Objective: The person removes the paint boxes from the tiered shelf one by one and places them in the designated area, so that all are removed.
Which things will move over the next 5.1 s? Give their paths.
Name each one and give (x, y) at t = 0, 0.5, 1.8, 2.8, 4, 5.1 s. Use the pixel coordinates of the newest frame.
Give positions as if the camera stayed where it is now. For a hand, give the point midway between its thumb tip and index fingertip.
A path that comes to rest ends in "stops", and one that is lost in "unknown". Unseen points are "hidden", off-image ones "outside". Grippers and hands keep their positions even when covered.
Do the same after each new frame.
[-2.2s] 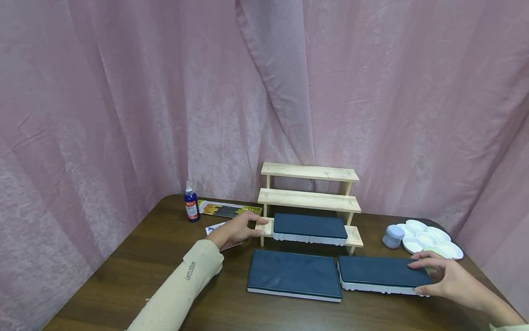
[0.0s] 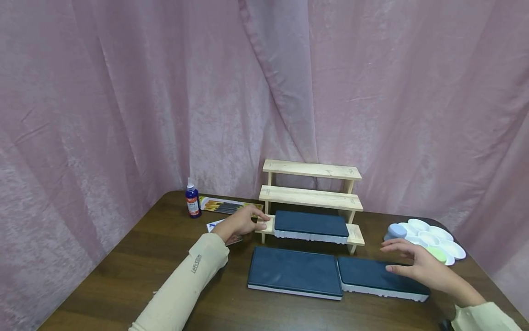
dark blue-lidded paint box with white base: (312, 226) (312, 226) (312, 226) (312, 226) (313, 228) (310, 249)
right hand: (379, 256) (357, 238) (329, 226) (328, 230) (332, 231) (331, 249)

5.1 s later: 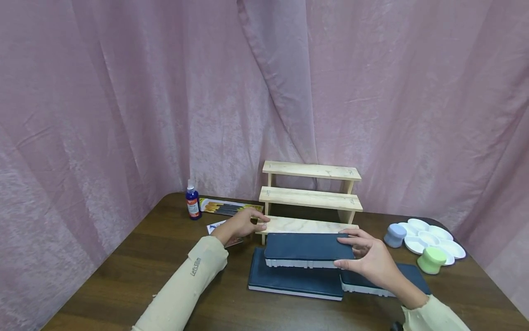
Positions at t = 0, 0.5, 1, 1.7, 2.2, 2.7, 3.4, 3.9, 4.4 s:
dark blue-lidded paint box with white base: (310, 249) (306, 259) (303, 267) (301, 282) (301, 293) (300, 299) (299, 302) stops
right hand: (332, 249) (328, 256) (328, 262) (325, 276) (324, 286) (323, 294) (322, 297) (323, 301) (325, 301)

